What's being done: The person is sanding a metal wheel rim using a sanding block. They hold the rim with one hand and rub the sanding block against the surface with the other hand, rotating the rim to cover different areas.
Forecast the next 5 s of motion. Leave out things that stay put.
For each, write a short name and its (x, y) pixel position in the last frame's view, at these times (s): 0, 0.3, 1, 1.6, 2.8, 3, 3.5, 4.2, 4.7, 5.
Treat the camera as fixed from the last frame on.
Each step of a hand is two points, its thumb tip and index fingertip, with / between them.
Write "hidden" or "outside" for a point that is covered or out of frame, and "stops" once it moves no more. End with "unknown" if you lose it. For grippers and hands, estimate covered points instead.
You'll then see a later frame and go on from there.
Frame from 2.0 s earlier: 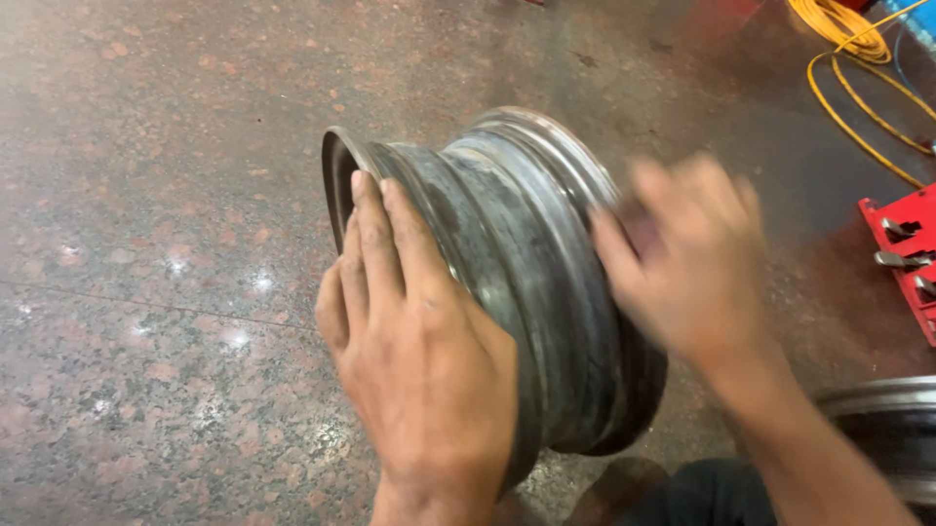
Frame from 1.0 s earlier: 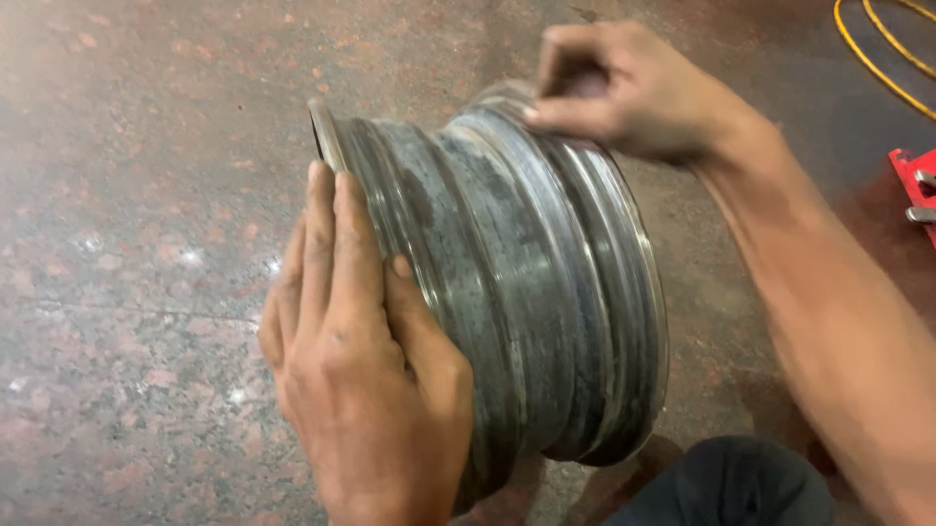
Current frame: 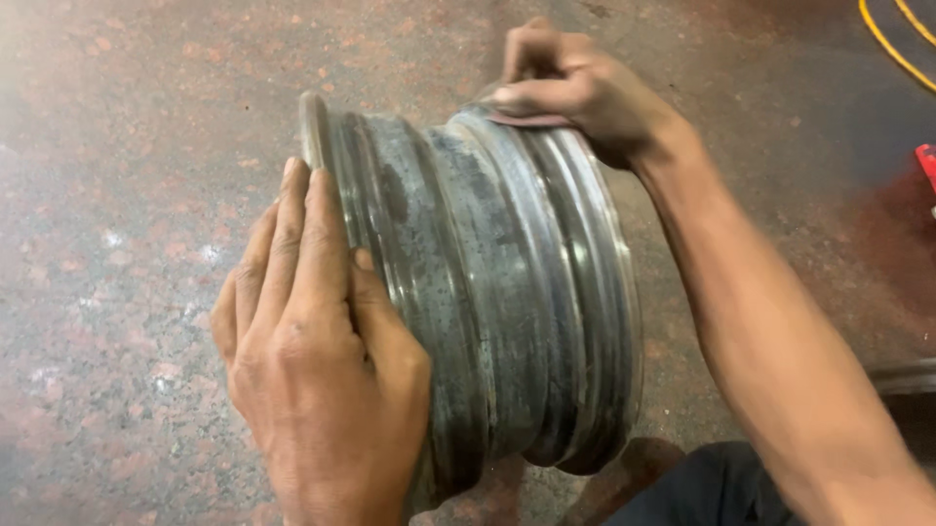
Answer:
worn gray steel wheel rim: (471, 292) (479, 264) (478, 295) (484, 321) (472, 323) (471, 319) (488, 305) (476, 308) (477, 305) (483, 301)
folded maroon sandpaper: (532, 114) (592, 198) (570, 135) (633, 310) (604, 223) (634, 356) (625, 307) (590, 144) (579, 119) (664, 214)
left hand: (356, 269)/(312, 188) (355, 272)/(318, 188) (348, 265)/(305, 176) (350, 247)/(312, 163) (340, 246)/(301, 170) (338, 249)/(300, 170) (352, 260)/(310, 176) (357, 259)/(310, 181) (361, 271)/(318, 187) (357, 256)/(318, 175)
right hand: (500, 108)/(526, 114) (542, 133)/(570, 144) (539, 109)/(568, 118) (582, 297)/(612, 294) (569, 220)/(601, 215) (588, 325)/(610, 317) (589, 273)/(611, 264) (550, 156)/(576, 151) (551, 113)/(562, 113) (599, 201)/(622, 204)

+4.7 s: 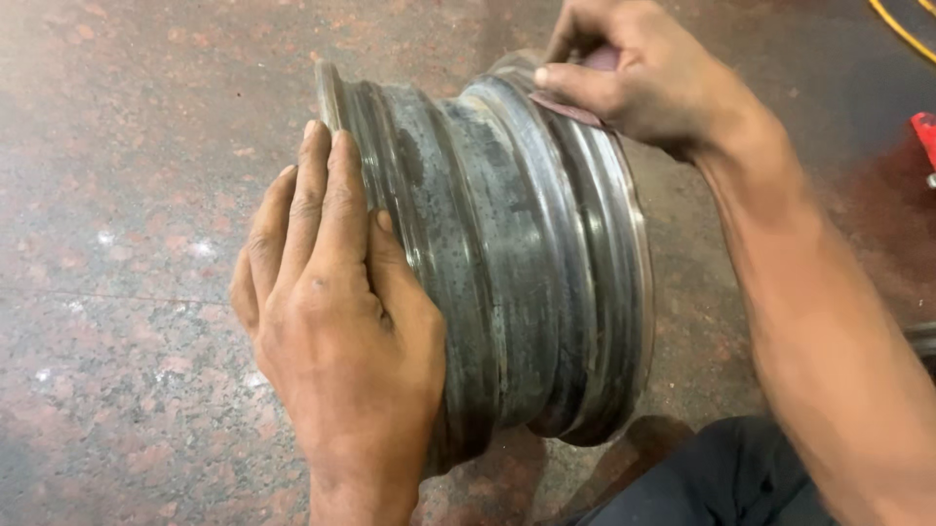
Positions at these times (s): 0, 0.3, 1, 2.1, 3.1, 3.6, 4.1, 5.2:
worn gray steel wheel rim: (486, 260) (491, 258) (486, 301) (487, 293) (488, 284) (483, 266) (482, 304) (487, 283)
folded maroon sandpaper: (579, 88) (664, 173) (631, 189) (603, 182) (658, 205) (663, 298) (571, 322) (636, 279)
left hand: (373, 227)/(331, 145) (369, 214)/(330, 135) (349, 177)/(318, 98) (430, 170)/(382, 116) (442, 181)/(396, 123) (423, 193)/(393, 130) (444, 243)/(398, 183) (510, 233)/(445, 144)
right hand: (552, 82)/(563, 82) (601, 163)/(623, 165) (589, 205)/(601, 187) (584, 208)/(579, 204) (661, 159)/(641, 166) (672, 266)/(648, 273) (567, 311)/(560, 303) (627, 304)/(637, 274)

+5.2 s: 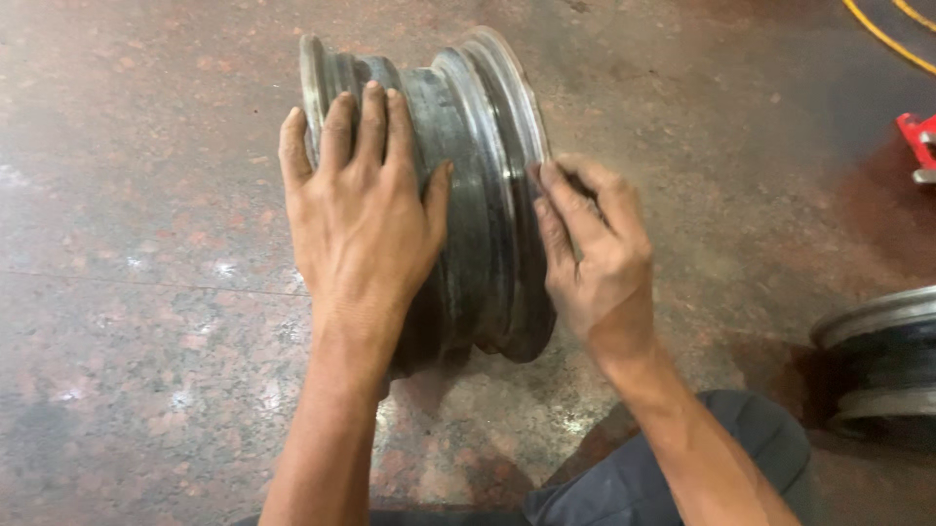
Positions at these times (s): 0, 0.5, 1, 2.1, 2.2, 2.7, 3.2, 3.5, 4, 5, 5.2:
worn gray steel wheel rim: (431, 205) (438, 194) (433, 193) (434, 180) (438, 183) (441, 178) (434, 165) (430, 170) (431, 173) (429, 179) (432, 182)
folded maroon sandpaper: (538, 181) (543, 202) (522, 136) (537, 165) (547, 212) (546, 148) (543, 182) (539, 188) (520, 168) (505, 128) (522, 192)
left hand: (443, 159)/(388, 93) (444, 156)/(395, 98) (429, 172)/(398, 107) (437, 159)/(395, 105) (442, 157)/(398, 103) (443, 154)/(407, 103) (431, 154)/(399, 106) (428, 157)/(397, 109) (431, 164)/(400, 115) (426, 190)/(398, 130) (433, 191)/(403, 136)
right hand: (536, 205)/(537, 176) (554, 199)/(544, 182) (538, 167)/(532, 141) (544, 200)/(541, 174) (544, 220)/(542, 195) (557, 186)/(549, 170) (551, 191)/(545, 165) (551, 194)/(542, 171) (528, 200)/(525, 179) (516, 161)/(512, 142) (521, 205)/(521, 188)

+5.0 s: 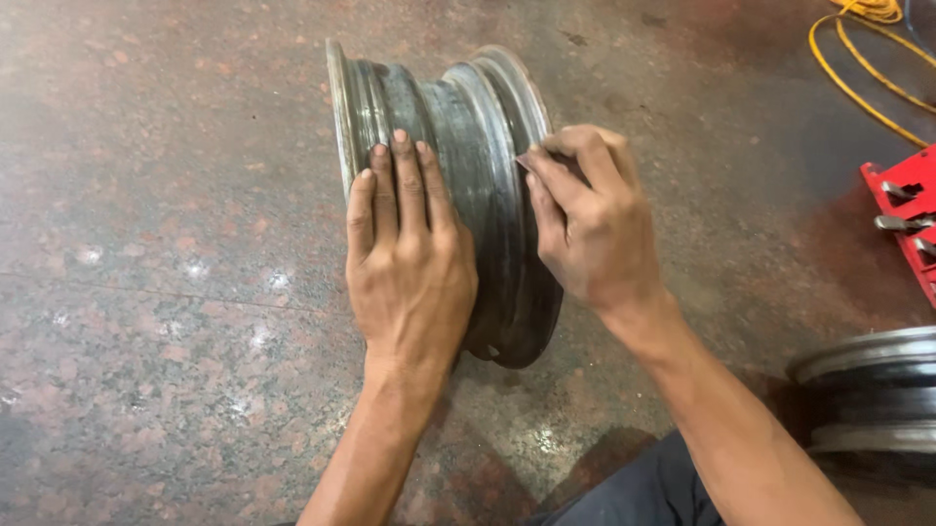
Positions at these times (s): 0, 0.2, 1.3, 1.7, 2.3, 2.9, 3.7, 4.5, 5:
worn gray steel wheel rim: (448, 207) (451, 211) (462, 224) (461, 215) (445, 211) (456, 218) (455, 215) stops
folded maroon sandpaper: (528, 162) (543, 226) (615, 258) (665, 213) (587, 242) (576, 140) (543, 98) (588, 265) (579, 204)
left hand: (444, 218)/(419, 157) (452, 220)/(426, 163) (455, 205)/(441, 165) (462, 215)/(447, 145) (456, 214)/(433, 148) (462, 226)/(440, 164) (457, 225)/(450, 176) (450, 197)/(443, 157) (453, 200)/(446, 159)
right hand: (538, 195)/(535, 175) (542, 239)/(542, 222) (575, 245)/(615, 244) (602, 216)/(630, 213) (548, 210)/(584, 210) (544, 131)/(567, 139) (508, 98)/(535, 84) (537, 250)/(582, 244) (534, 209)/(576, 192)

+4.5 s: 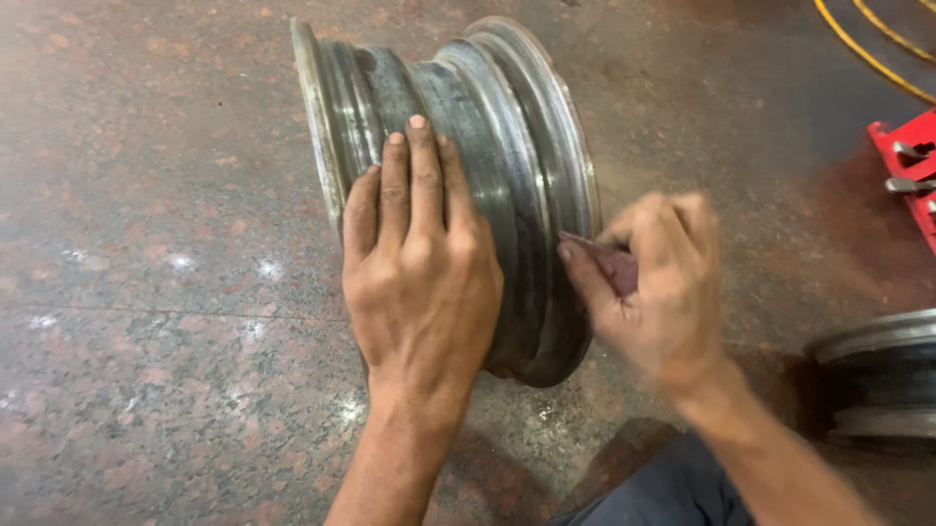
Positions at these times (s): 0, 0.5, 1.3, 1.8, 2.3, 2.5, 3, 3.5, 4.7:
worn gray steel wheel rim: (453, 207) (456, 206) (462, 203) (471, 235) (541, 354) (533, 322) (519, 287) (513, 285) (505, 283)
folded maroon sandpaper: (610, 263) (598, 193) (597, 112) (603, 269) (672, 284) (634, 146) (595, 105) (567, 106) (650, 250)
left hand: (450, 191)/(441, 144) (454, 194)/(444, 146) (461, 234)/(448, 168) (491, 323)/(479, 259) (580, 320)/(557, 246) (566, 220)/(528, 163) (554, 171)/(517, 147) (540, 177)/(509, 138) (538, 181)/(508, 155)
right hand: (551, 247)/(601, 238) (546, 199)/(593, 178) (540, 109)/(576, 87) (576, 250)/(604, 248) (629, 263)/(666, 267) (605, 152)/(633, 130) (578, 123)/(585, 104) (560, 114)/(573, 88) (613, 243)/(627, 235)

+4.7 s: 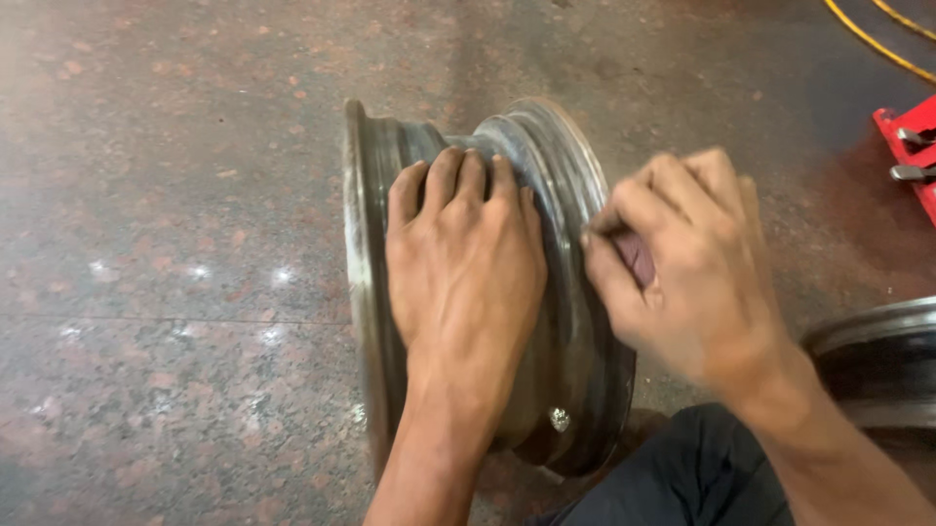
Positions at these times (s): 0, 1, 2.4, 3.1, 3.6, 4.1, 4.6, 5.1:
worn gray steel wheel rim: (490, 289) (493, 290) (488, 288) (490, 286) (503, 322) stops
folded maroon sandpaper: (632, 254) (635, 223) (600, 155) (631, 139) (670, 234) (641, 250) (677, 254) (661, 272)
left hand: (520, 192)/(493, 166) (521, 160)/(490, 166) (493, 163)/(477, 155) (503, 196)/(470, 173) (590, 215)/(566, 161) (657, 301)/(617, 269) (636, 306)/(625, 280) (620, 340)/(619, 222)
right hand: (597, 248)/(610, 240) (590, 222)/(611, 221) (563, 139)/(578, 127) (595, 132)/(602, 135) (711, 193)/(688, 195) (672, 288)/(651, 222) (704, 240)/(655, 271) (675, 337)/(641, 290)

